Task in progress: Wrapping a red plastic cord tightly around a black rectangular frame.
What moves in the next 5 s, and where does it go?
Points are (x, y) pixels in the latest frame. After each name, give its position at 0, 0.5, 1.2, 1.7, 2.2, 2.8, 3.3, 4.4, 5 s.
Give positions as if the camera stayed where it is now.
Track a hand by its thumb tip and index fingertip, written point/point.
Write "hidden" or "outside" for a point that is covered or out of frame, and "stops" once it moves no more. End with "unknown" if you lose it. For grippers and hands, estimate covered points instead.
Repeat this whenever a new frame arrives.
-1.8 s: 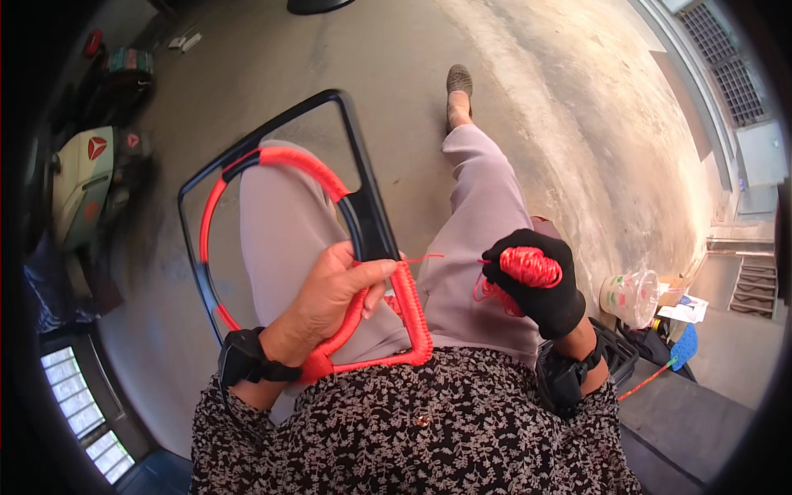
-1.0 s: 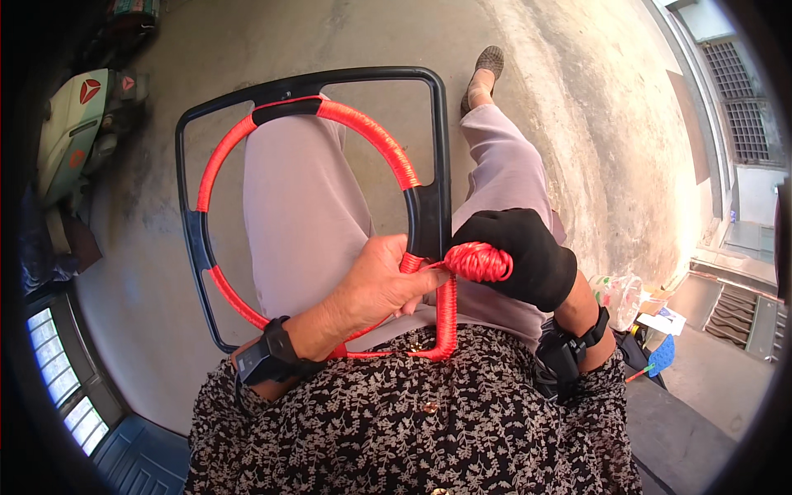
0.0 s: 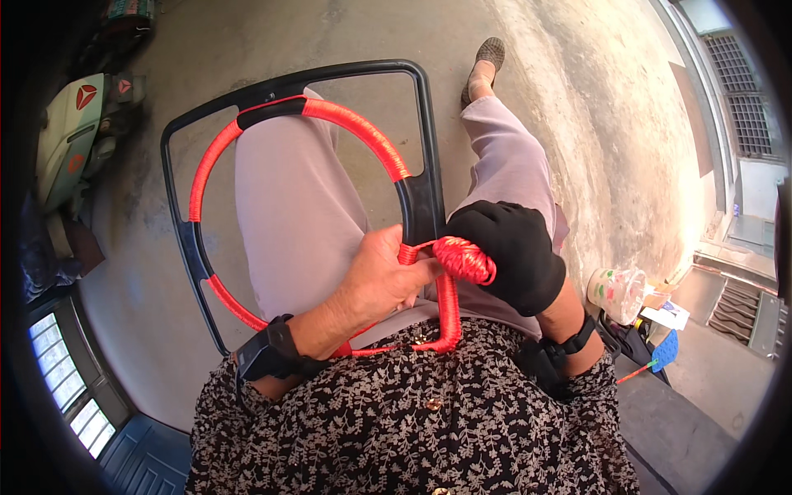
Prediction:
black rectangular frame with red-wrapped ring: (307, 213) (308, 206) (309, 205) (312, 203) (315, 202) (304, 199) (262, 221) (311, 203) (321, 202)
bundle of red plastic cord: (465, 260) (502, 281) (483, 253) (488, 256) (507, 236) (574, 246) (632, 285) (408, 242) (438, 248)
left hand: (447, 262)/(442, 256) (427, 245)/(431, 257) (434, 249)/(438, 254) (440, 249)/(440, 254) (444, 264)/(441, 266) (393, 223)/(386, 237) (272, 167)/(282, 189) (427, 292)/(428, 230) (431, 293)/(434, 232)
right hand: (458, 255)/(456, 234) (463, 296)/(462, 289) (445, 270)/(448, 257) (457, 270)/(457, 254) (474, 237)/(480, 250) (611, 215)/(598, 215) (658, 283)/(648, 275) (440, 241)/(424, 224) (463, 252)/(455, 223)

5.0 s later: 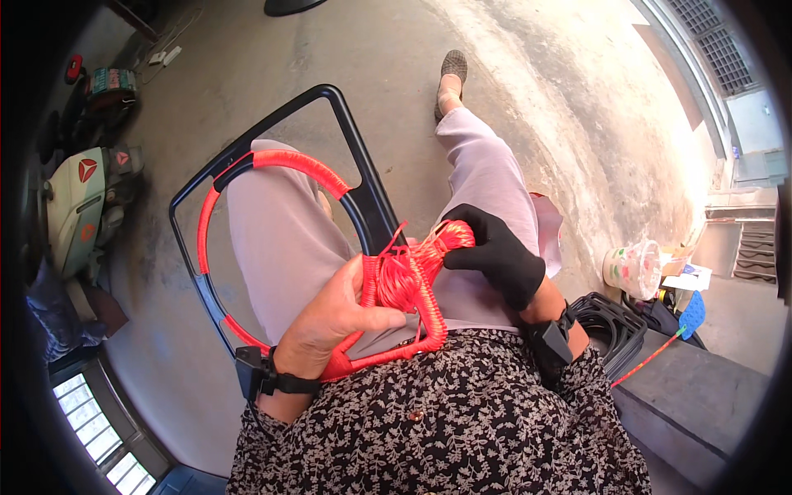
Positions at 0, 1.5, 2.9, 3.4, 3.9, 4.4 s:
bundle of red plastic cord: (415, 264) (497, 262) (432, 228) (622, 213) (469, 213) (482, 285)
left hand: (409, 307)/(409, 249) (389, 252)/(408, 253) (383, 247)/(405, 227) (391, 252)/(400, 244) (391, 253)/(404, 244) (384, 243)/(405, 246)
right hand: (442, 263)/(432, 237) (504, 241)/(491, 235) (430, 252)/(421, 218) (632, 222)/(635, 193) (439, 230)/(428, 198) (459, 314)/(451, 291)

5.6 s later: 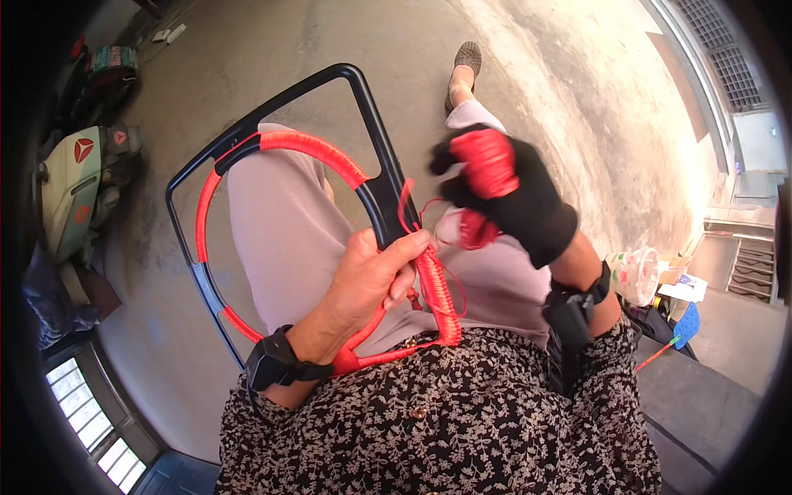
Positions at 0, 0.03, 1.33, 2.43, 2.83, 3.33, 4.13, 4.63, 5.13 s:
black rectangular frame with red-wrapped ring: (301, 223) (301, 222) (293, 230) (286, 231) (289, 228) (293, 228) (278, 232) (276, 236) (281, 239)
bundle of red plastic cord: (485, 177) (511, 166) (484, 207) (593, 300) (551, 252) (501, 254) (516, 239) (409, 299) (384, 295)
left hand: (421, 234)/(432, 250) (418, 233)/(429, 251) (406, 231)/(422, 244) (412, 235)/(419, 251) (419, 250)/(421, 258) (420, 244)/(424, 253) (390, 223)/(388, 232) (380, 218)/(390, 212) (397, 238)/(404, 233)
right hand: (451, 186)/(443, 155) (480, 176)/(475, 150) (444, 212)/(445, 201) (558, 313)/(559, 295) (547, 227)/(538, 232) (463, 258)/(454, 261) (524, 192)/(503, 192) (423, 311)/(409, 270) (416, 280)/(402, 183)

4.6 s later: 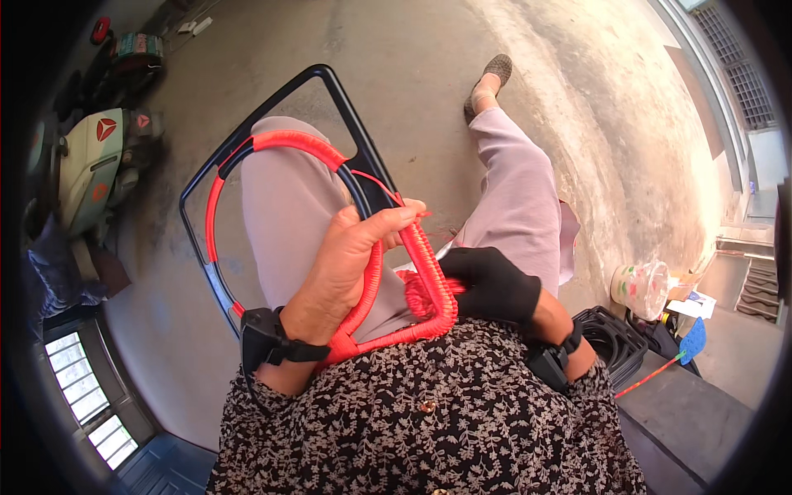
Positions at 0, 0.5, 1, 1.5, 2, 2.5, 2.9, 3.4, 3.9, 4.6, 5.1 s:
black rectangular frame with red-wrapped ring: (303, 220) (307, 224) (310, 220) stops
bundle of red plastic cord: (427, 293) (403, 283) (397, 283) (497, 243) (621, 218) (510, 236) (506, 213) (528, 240) (528, 245) (532, 179) (499, 242)
left hand: (406, 209)/(416, 206) (421, 231)/(427, 227) (419, 227)/(424, 219) (432, 224)/(437, 222) (436, 228)/(442, 228) (438, 230)/(442, 234) (438, 249)/(431, 233) (438, 250)/(432, 241) (433, 248)/(428, 242) (390, 222)/(406, 224) (425, 238)/(430, 235)
right hand: (439, 306)/(428, 265) (435, 274)/(429, 179) (408, 300)/(397, 238) (510, 241)/(514, 213) (622, 197)/(620, 187) (525, 200)/(501, 198) (544, 159)/(529, 164) (562, 185)/(555, 203) (524, 217)/(528, 226) (537, 194)/(561, 163) (492, 222)/(487, 202)

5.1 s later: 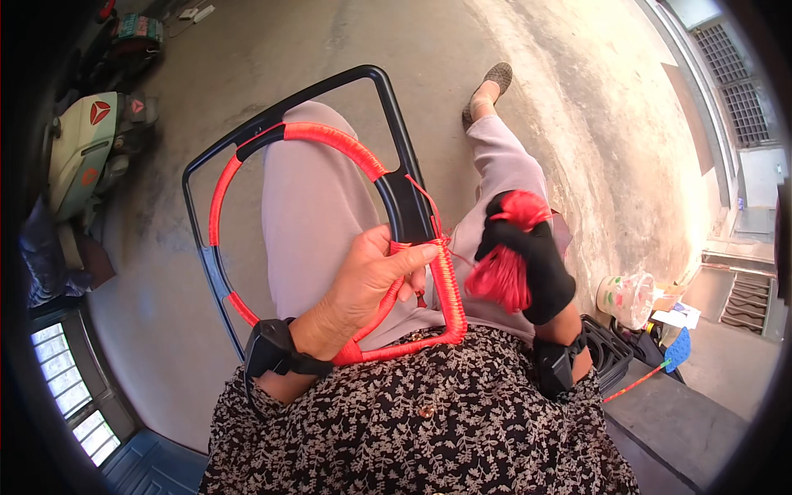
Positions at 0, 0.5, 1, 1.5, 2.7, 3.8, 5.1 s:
bundle of red plastic cord: (509, 254) (503, 258) (514, 249) (521, 332) stops
red and white bag of cord: (561, 233) (561, 233) (561, 233) (561, 233) (561, 233) (561, 233) (537, 245)
left hand: (427, 245)/(432, 242) (451, 249)/(449, 255) (449, 242)/(442, 251) (437, 251)/(437, 259) (428, 265)/(429, 264) (418, 257)/(423, 260) (380, 242)/(378, 238)
right hand: (494, 232)/(489, 211) (522, 208)/(505, 219) (503, 220)/(498, 219) (501, 278)/(508, 261) (431, 226)/(419, 241) (446, 260)/(412, 240) (558, 203)/(558, 198)

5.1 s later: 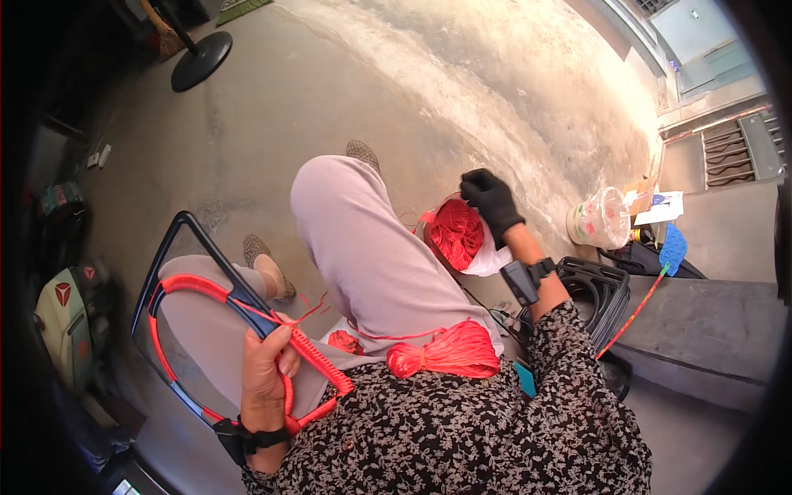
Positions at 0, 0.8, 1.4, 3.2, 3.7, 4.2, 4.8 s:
black rectangular frame with red-wrapped ring: (223, 340) (219, 337) (226, 343) (209, 333) (219, 333) (232, 327) (219, 320)
red and white bag of cord: (462, 235) (469, 241) (471, 233) (484, 253) (469, 233) (466, 234) (481, 236)
left hand: (286, 327)/(286, 323) (287, 339)/(290, 337) (276, 344)/(278, 339) (277, 342)/(276, 345) (274, 336)/(273, 334) (276, 325)/(279, 326) (293, 326)/(294, 324)
right hand: (460, 185)/(460, 179) (407, 255)/(409, 252) (399, 237)/(404, 233) (410, 238)/(413, 233) (400, 218)/(405, 213) (441, 233)/(441, 228) (420, 260)/(421, 257)

